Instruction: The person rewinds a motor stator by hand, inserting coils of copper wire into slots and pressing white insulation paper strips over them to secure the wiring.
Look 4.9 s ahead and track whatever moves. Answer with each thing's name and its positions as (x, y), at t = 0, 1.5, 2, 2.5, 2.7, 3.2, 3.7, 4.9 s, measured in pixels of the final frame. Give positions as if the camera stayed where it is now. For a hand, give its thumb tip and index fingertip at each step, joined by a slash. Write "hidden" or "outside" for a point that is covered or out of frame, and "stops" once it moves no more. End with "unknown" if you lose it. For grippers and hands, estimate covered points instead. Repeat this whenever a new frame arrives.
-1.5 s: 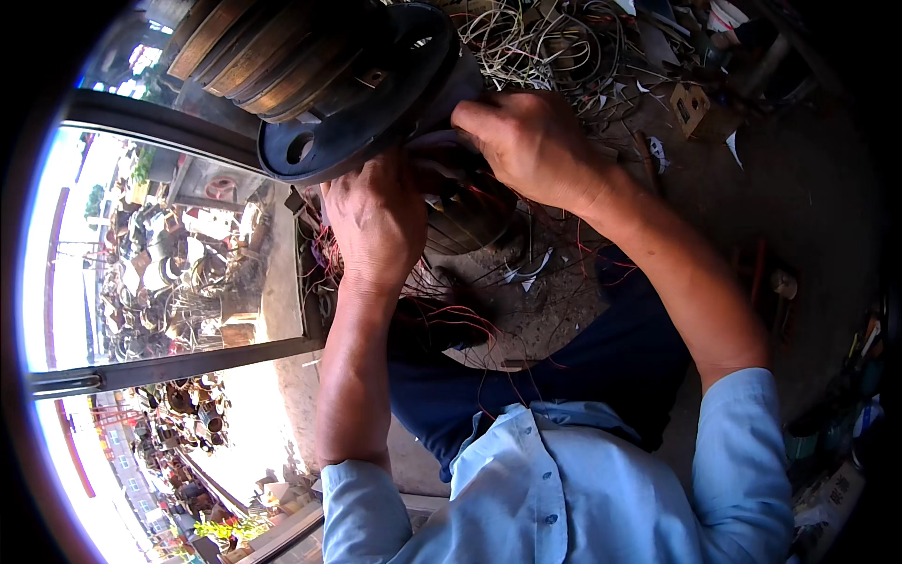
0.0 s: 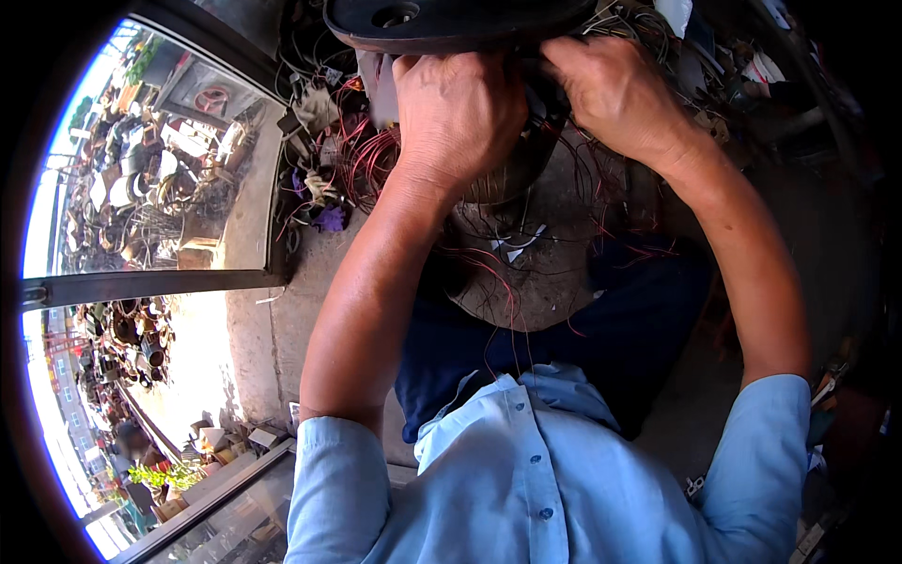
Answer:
left hand: (509, 66)/(511, 42) (511, 96)/(503, 66) (499, 90)/(501, 59) (493, 84)/(493, 40) (490, 90)/(501, 60) (494, 94)/(499, 51) (504, 107)/(522, 61) (513, 104)/(521, 57)
right hand: (562, 64)/(555, 61) (554, 90)/(537, 71) (539, 88)/(533, 68) (534, 49)/(537, 34) (542, 59)/(546, 40) (554, 86)/(561, 70) (554, 93)/(543, 72) (560, 55)/(579, 29)

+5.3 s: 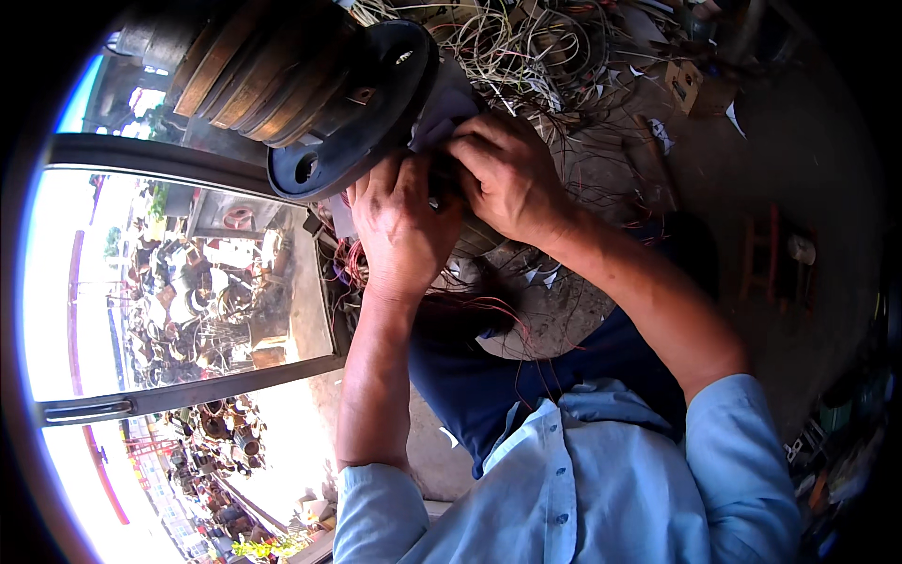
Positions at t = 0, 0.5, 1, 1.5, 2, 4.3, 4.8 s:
motor rotor with copper windings, black disc and brass rings: (361, 120) (361, 120) (361, 120) (361, 120) (361, 120) (406, 119) (407, 146)
left hand: (435, 177)/(427, 153) (436, 184)/(428, 145) (417, 184)/(403, 157) (434, 182)/(422, 144) (396, 211)/(371, 182) (300, 94)/(309, 77) (301, 134)/(294, 112)
right hand: (459, 167)/(448, 151) (462, 176)/(457, 165) (504, 168)/(501, 150) (492, 186)/(494, 177) (531, 118)/(528, 102) (390, 10)/(395, 21) outside/(422, 8)

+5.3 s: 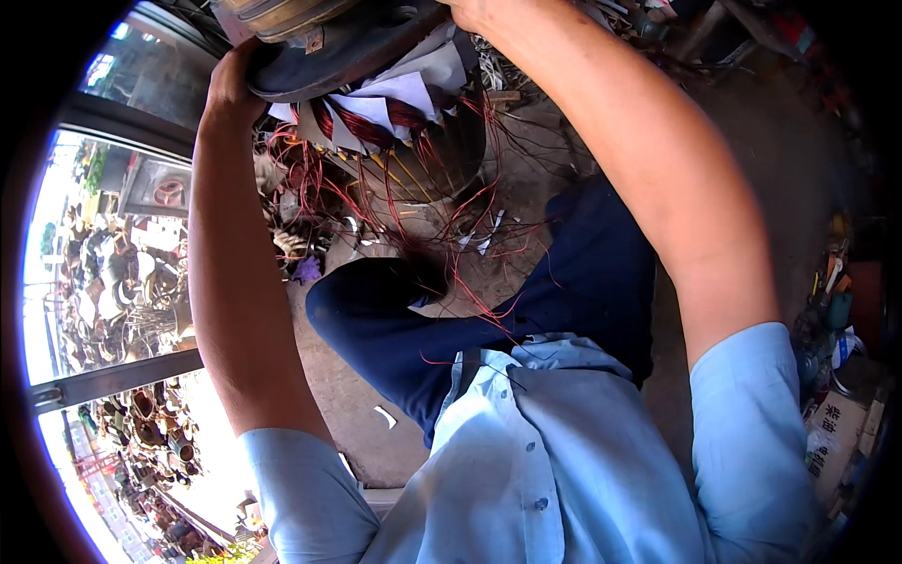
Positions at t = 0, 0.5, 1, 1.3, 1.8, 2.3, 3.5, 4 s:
motor rotor with copper windings, black disc and brass rings: (374, 73) (363, 53) stops
white insulation paper strip: (402, 93) (402, 93) (402, 93) (407, 97) (409, 102) (412, 98) (425, 78) (426, 71)
left hand: (271, 63)/(277, 35) (248, 96)/(250, 90) (359, 132)/(364, 87) (372, 114)/(373, 70) (387, 114)/(388, 73) (393, 91)/(393, 63) (388, 94)/(392, 52) (390, 82)/(403, 48)
right hand: outside outside (457, 75)/(461, 54) (435, 105)/(434, 83) (430, 105)/(429, 95) (425, 99)/(421, 89) (443, 79)/(453, 60) (454, 70)/(451, 67)

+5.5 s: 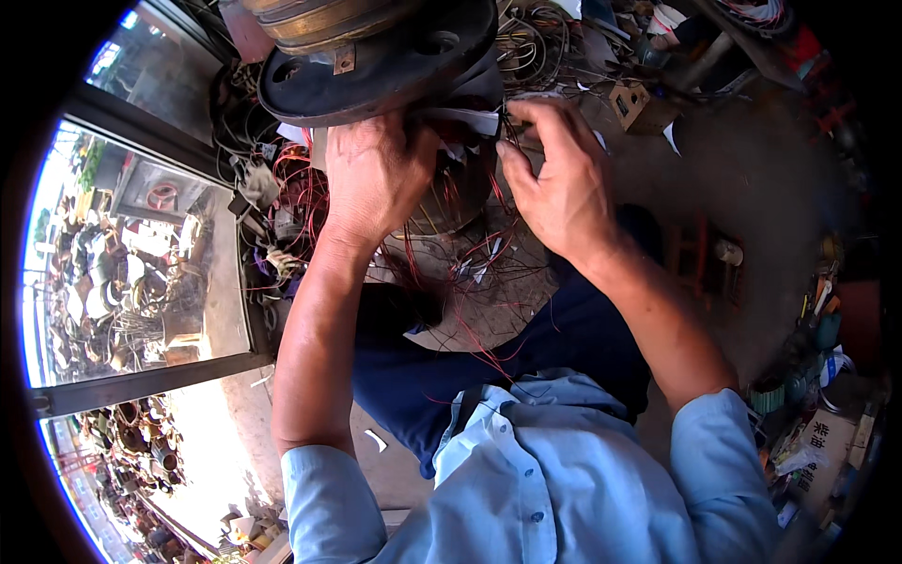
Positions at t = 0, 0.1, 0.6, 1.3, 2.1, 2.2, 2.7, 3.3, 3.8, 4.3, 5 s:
white insulation paper strip: (465, 120) (458, 117) (453, 122) (432, 111) (451, 110) (458, 111) (468, 124) (464, 146) (463, 139) (482, 117) (482, 117)
left hand: (421, 129)/(419, 91) (417, 125)/(415, 90) (422, 125)/(421, 98) (413, 136)/(416, 111) (409, 130)/(406, 103) (409, 130)/(407, 105) (428, 123)/(432, 99) (436, 122)/(438, 94) (438, 119)/(431, 97) (419, 148)/(420, 114) (425, 148)/(408, 101)
right hand: (494, 148)/(504, 116) (470, 138)/(477, 109) (481, 134)/(484, 134) (465, 127)/(464, 125) (474, 132)/(494, 124) (478, 135)/(494, 132) (482, 139)/(493, 136) (493, 127)/(492, 124) (486, 115)/(486, 115) (496, 110)/(496, 90) (478, 104)/(484, 88)

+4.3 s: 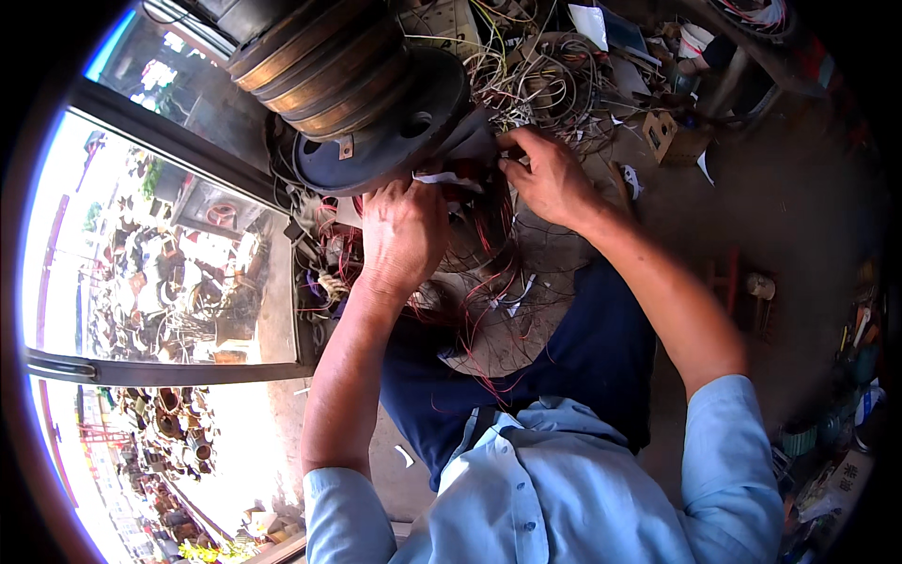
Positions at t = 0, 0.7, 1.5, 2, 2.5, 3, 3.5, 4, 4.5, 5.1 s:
white insulation paper strip: (445, 179) (445, 179) (445, 179) (445, 179) (445, 179) (445, 179) (476, 180) stops
left hand: (431, 200)/(431, 170) (436, 200)/(422, 159) (450, 201)/(435, 146) (443, 216)/(428, 166) (445, 204)/(450, 153) (444, 206)/(453, 154) (438, 203)/(426, 158) (420, 230)/(416, 211) (439, 224)/(414, 190) (445, 207)/(411, 163)
right hand: (500, 163)/(500, 143) (481, 159)/(485, 144) (491, 163)/(492, 155) (489, 165)/(485, 160) (496, 154)/(498, 151) (494, 168)/(503, 163) (478, 235)/(486, 226) (487, 271)/(480, 242) (498, 258)/(494, 235) (513, 152)/(508, 130)

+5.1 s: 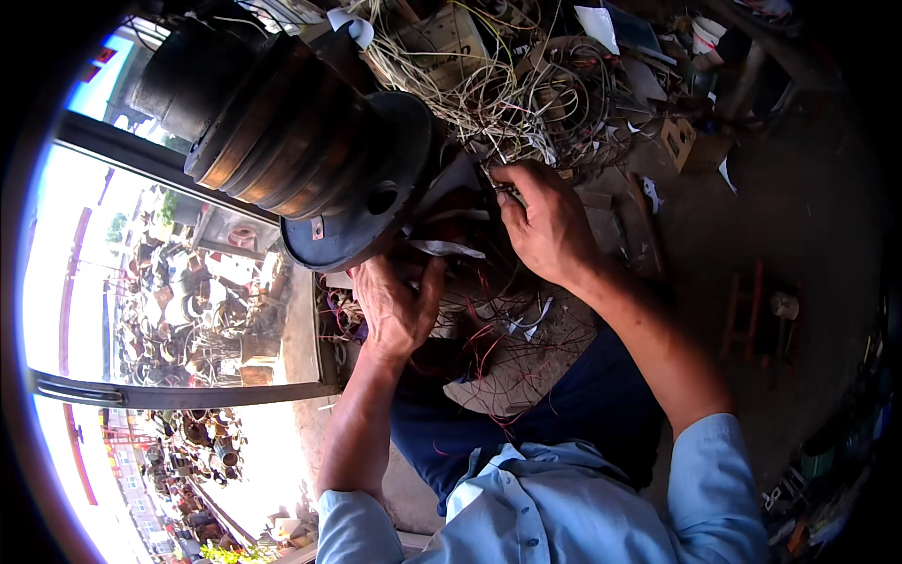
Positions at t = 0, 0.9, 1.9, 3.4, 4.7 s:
motor rotor with copper windings, black disc and brass rings: (359, 183) (359, 183) (359, 183) (373, 183) (394, 189)
left hand: (435, 262)/(395, 221) (454, 229)/(419, 178) (430, 210)/(422, 196) (327, 284)/(281, 258) (290, 162)/(290, 148)
right hand: (503, 199)/(497, 174) (471, 179)/(461, 160) (473, 182)/(461, 176) (435, 91)/(436, 92) (426, 89)/(432, 93)

